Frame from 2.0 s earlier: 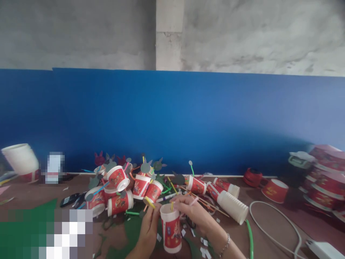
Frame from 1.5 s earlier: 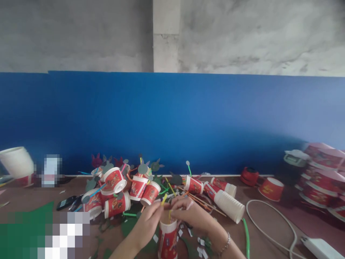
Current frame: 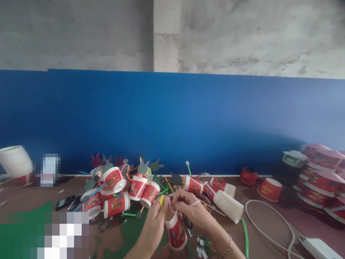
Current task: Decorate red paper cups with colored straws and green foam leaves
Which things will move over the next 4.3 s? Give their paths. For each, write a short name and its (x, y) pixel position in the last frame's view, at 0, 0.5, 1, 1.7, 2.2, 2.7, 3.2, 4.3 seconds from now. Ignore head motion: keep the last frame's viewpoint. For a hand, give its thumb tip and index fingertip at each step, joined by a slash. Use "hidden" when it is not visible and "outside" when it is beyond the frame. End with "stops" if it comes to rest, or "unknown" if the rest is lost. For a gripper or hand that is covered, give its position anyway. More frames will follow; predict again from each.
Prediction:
red paper cup: (176, 232) (174, 228) (173, 226) (174, 222) (173, 226) (175, 239) (174, 241) (169, 221)
yellow straw: (162, 201) (159, 197) (159, 198) (153, 204) (154, 204) (160, 213) (157, 213) (146, 206)
pink straw: (194, 204) (194, 210) (195, 205) (193, 203) (181, 205) (175, 197) (188, 210) (189, 216)
left hand: (170, 197)/(173, 204) (168, 196)/(166, 207) (167, 196)/(166, 208) (170, 201)/(166, 210) (170, 202)/(167, 210) (175, 218)/(171, 220) (172, 221)/(167, 223) (166, 200)/(168, 205)
right hand: (175, 205)/(176, 208) (173, 202)/(177, 214) (177, 192)/(173, 203) (178, 192)/(191, 206) (180, 190)/(191, 205) (171, 201)/(180, 216) (171, 209)/(171, 217) (174, 219)/(171, 201)

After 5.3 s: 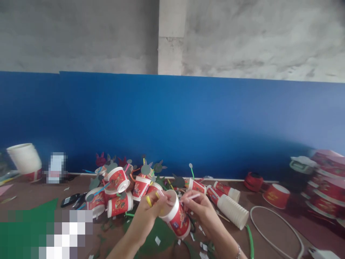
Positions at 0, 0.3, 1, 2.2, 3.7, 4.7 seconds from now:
red paper cup: (176, 217) (175, 214) hidden (171, 216) (171, 203) (156, 194)
yellow straw: (149, 201) (147, 200) hidden (150, 208) (155, 188) (133, 186)
pink straw: (191, 197) (188, 195) hidden hidden hidden (172, 176)

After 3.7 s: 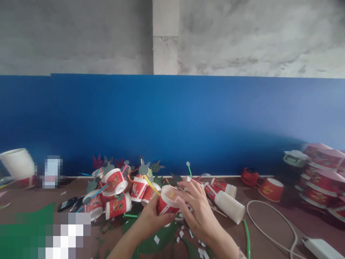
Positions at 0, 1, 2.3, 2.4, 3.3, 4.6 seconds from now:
red paper cup: (169, 201) (154, 193) (156, 195) (159, 196) (160, 198) (161, 198)
yellow straw: (153, 187) (130, 187) (132, 183) (134, 188) (133, 194) (134, 195)
pink straw: hidden (169, 175) (173, 178) (178, 184) (183, 191) (184, 192)
left hand: (176, 214)/(172, 196) (159, 190)/(157, 186) (164, 193)/(161, 190) (166, 196)/(163, 193) (167, 198)/(166, 196) (169, 200)/(168, 199)
right hand: (179, 201)/(170, 192) (156, 215)/(156, 230) (156, 221)/(153, 233) (158, 218)/(154, 228) (161, 215)/(155, 221) (162, 216)/(161, 225)

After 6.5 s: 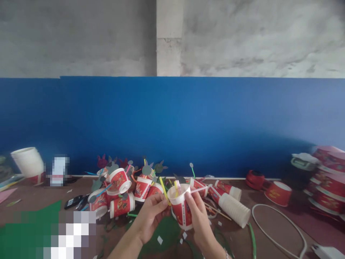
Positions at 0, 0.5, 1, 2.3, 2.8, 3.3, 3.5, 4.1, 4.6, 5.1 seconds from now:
red paper cup: (181, 207) (181, 206) (180, 207) (181, 232) (183, 228) (179, 227) (179, 226) (173, 221) (166, 220) (168, 220)
yellow straw: (164, 190) (164, 190) hidden (166, 212) (170, 208) (166, 205) (167, 204) (162, 201) (159, 201) (163, 199)
pink straw: (198, 189) (199, 190) (197, 191) (202, 220) (206, 218) (202, 219) (202, 218) (194, 213) (187, 222) (186, 216)
right hand: (185, 191)/(183, 187) (184, 193)/(183, 185) (182, 195)/(181, 186) (179, 225)/(180, 208) (186, 220)/(185, 204) (183, 221)/(182, 202) (183, 220)/(182, 202) (190, 215)/(182, 210) (180, 222)/(177, 222) (178, 223)/(177, 229)

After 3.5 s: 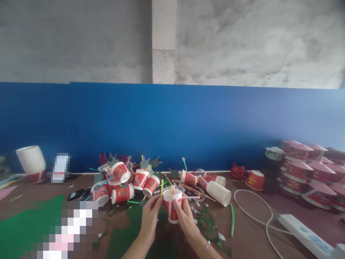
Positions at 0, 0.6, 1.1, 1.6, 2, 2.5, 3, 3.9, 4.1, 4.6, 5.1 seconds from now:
red paper cup: (172, 205) (167, 200) (161, 202) (163, 202) (163, 202) (167, 205) (166, 204) stops
yellow straw: (162, 188) (158, 185) (155, 187) (159, 185) (159, 185) (164, 189) (163, 189) stops
pink straw: (191, 197) (185, 193) (179, 200) (178, 195) (180, 202) (179, 201) (179, 201) (177, 197) stops
left hand: (163, 196)/(164, 194) (168, 200)/(164, 187) (169, 206)/(155, 187) (170, 209)/(158, 186) (171, 209)/(157, 186) (170, 216)/(159, 185) (170, 214)/(157, 185) (168, 212)/(156, 185) (168, 210)/(155, 185) (169, 214)/(157, 186) (172, 210)/(155, 185)
right hand: (175, 199)/(175, 188) (180, 193)/(175, 193) (173, 199)/(170, 201) (171, 200)/(171, 206) (171, 205)/(171, 205) (171, 212)/(171, 213) (170, 213)/(169, 212) (172, 206)/(171, 210) (173, 203)/(171, 208) (172, 208)/(171, 209) (172, 207)/(175, 208)

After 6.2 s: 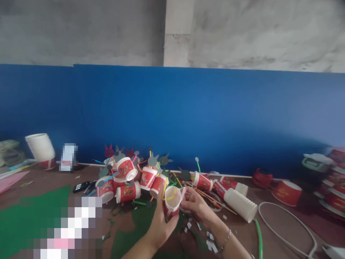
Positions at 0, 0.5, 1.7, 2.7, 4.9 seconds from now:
yellow straw: (164, 189) (165, 190) (163, 191) (160, 188) (153, 192)
pink straw: (183, 194) (185, 197) (182, 190) (186, 188) (187, 189)
left hand: (178, 213)/(164, 185) (179, 215)/(164, 186) (178, 214)/(163, 185) (178, 210)/(163, 184) (175, 202)/(174, 190)
right hand: (180, 203)/(181, 196) (183, 204)/(185, 196) (183, 198)/(184, 202) (173, 209)/(172, 192) (182, 196)/(174, 190)

